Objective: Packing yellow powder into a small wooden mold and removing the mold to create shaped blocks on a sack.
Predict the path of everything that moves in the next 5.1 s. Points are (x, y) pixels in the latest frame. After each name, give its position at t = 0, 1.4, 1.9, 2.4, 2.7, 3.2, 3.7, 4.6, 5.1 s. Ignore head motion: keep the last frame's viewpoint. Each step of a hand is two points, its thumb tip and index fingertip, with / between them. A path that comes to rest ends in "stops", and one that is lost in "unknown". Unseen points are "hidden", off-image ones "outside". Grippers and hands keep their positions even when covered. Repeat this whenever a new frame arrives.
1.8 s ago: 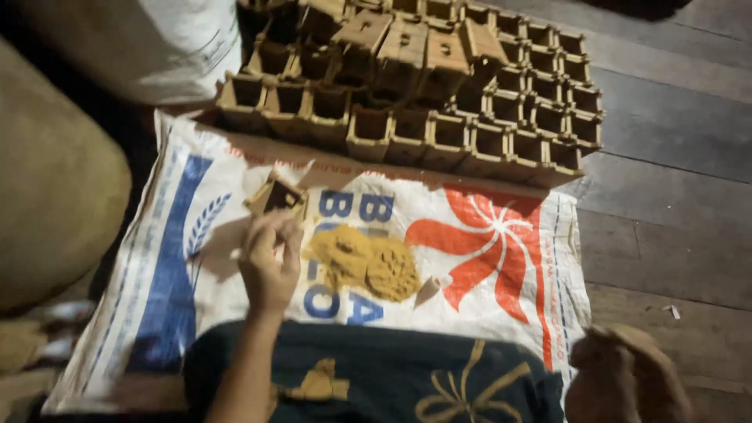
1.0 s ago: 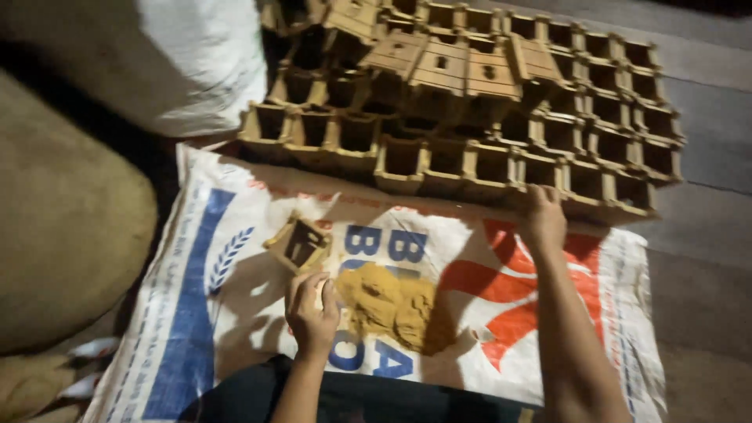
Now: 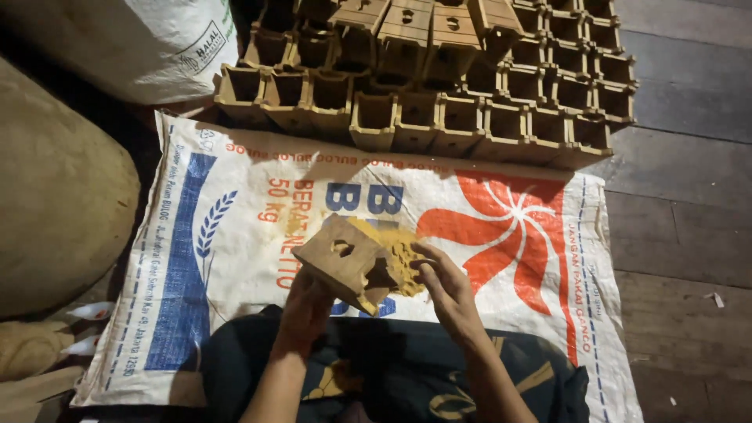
small wooden box mold: (345, 262) (352, 271) (333, 259) (382, 245) (379, 243) (386, 241) (394, 255) (385, 248) (393, 251)
left hand: (324, 280)/(326, 265) (333, 273)/(327, 264) (333, 270)/(326, 249) (366, 258)/(369, 249) (366, 258)/(367, 250) (372, 258)/(373, 248) (391, 290)/(374, 256) (394, 286)/(368, 247) (395, 287)/(374, 245)
right hand: (424, 267)/(416, 243) (404, 305)/(411, 258) (440, 295)/(437, 262) (417, 286)/(417, 284) (430, 272)/(431, 266) (418, 270)/(423, 257) (425, 275)/(429, 266) (431, 284)/(434, 279) (420, 269)/(427, 269)

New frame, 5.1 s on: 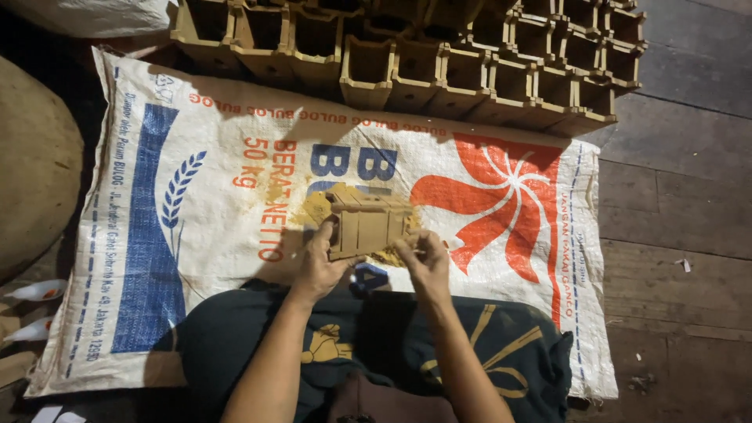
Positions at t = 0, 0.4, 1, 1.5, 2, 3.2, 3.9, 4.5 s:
small wooden box mold: (368, 226) (371, 231) (357, 222) (364, 224) (369, 228) (379, 233) stops
left hand: (367, 259)/(344, 213) (367, 262)/(347, 217) (364, 255)/(336, 214) (370, 258)/(344, 219) (363, 258)/(343, 224) (363, 265)/(351, 225) (348, 268)/(350, 226) (351, 266)/(356, 228)
right hand: (396, 243)/(403, 243) (384, 248)/(412, 235) (392, 258)/(400, 259) (365, 259)/(370, 238) (361, 266)/(370, 242) (365, 256)/(363, 253) (352, 278)/(357, 252) (346, 288)/(347, 259)

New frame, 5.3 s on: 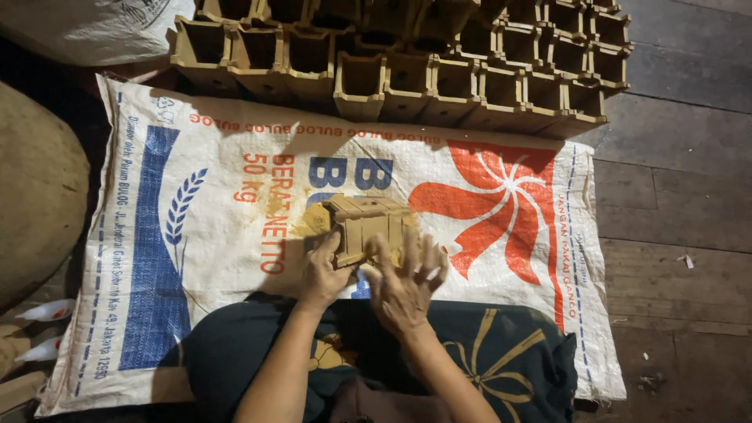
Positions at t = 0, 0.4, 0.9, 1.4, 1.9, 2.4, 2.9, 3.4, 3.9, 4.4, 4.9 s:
left hand: (365, 259)/(349, 226) (359, 260)/(342, 228) (362, 254)/(347, 222) (357, 264)/(352, 221) (353, 258)/(350, 229) (355, 257)/(329, 219) (355, 259)/(343, 226) (355, 267)/(347, 233) (353, 265)/(344, 228) (354, 258)/(343, 226) (353, 261)/(345, 233)
right hand: (371, 264)/(383, 234) (376, 261)/(391, 230) (351, 274)/(361, 249) (346, 283)/(350, 249) (360, 279)/(362, 244) (386, 266)/(392, 264) (407, 252)/(407, 247) (401, 259)/(409, 249) (407, 252)/(416, 239) (409, 259)/(404, 251) (399, 259)/(405, 252)

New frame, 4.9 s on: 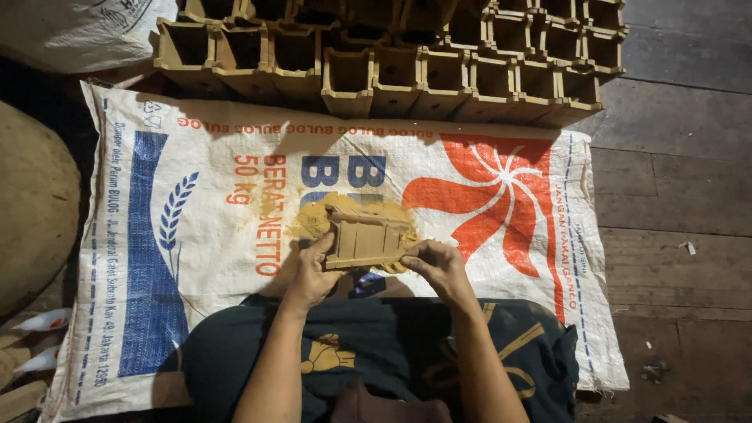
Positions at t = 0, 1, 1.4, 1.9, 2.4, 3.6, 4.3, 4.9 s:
small white glue bottle: (433, 252) (433, 252) (433, 252) (433, 252) (433, 252) (448, 249) (355, 275) (353, 278)
right hand: (396, 262)/(403, 255) (358, 274)/(358, 252) (344, 289)/(343, 269) (390, 258)/(410, 230) (361, 281)/(362, 255) (443, 253)/(445, 235) (365, 287)/(368, 274) (365, 289)/(367, 275)

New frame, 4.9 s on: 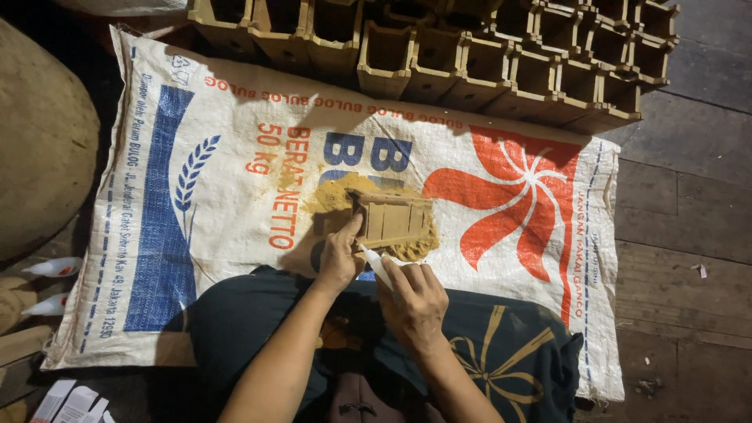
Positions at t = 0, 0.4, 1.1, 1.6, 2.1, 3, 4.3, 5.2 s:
small white glue bottle: (378, 267) (378, 267) (378, 269) (382, 270) (382, 270) (389, 270) (396, 264) (397, 262)
left hand: (358, 255)/(364, 207) (357, 255)/(366, 206) (363, 236)/(364, 216) (368, 244)/(367, 217) stops
right hand: (381, 273)/(385, 259) (380, 272)/(384, 261) (382, 275)/(384, 257) (385, 277)/(387, 259) (382, 277)/(385, 259) (388, 275)/(389, 259) (394, 265)/(400, 255) (396, 263)/(402, 253)

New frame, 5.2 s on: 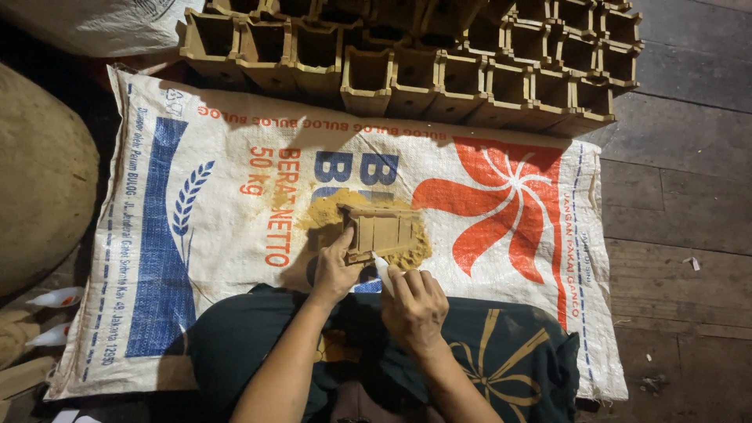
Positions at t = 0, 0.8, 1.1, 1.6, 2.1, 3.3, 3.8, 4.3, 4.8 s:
small white glue bottle: (383, 271) (393, 270) (397, 268) (403, 266) (411, 267) (392, 269) (393, 268) (406, 265) (419, 262)
right hand: (387, 276)/(392, 266) (396, 275)/(401, 263) (402, 273)/(405, 262) (407, 273)/(410, 262) (415, 270)/(416, 263) (394, 273)/(399, 260) (398, 273)/(401, 261) (408, 269)/(413, 259) (422, 264)/(425, 258)

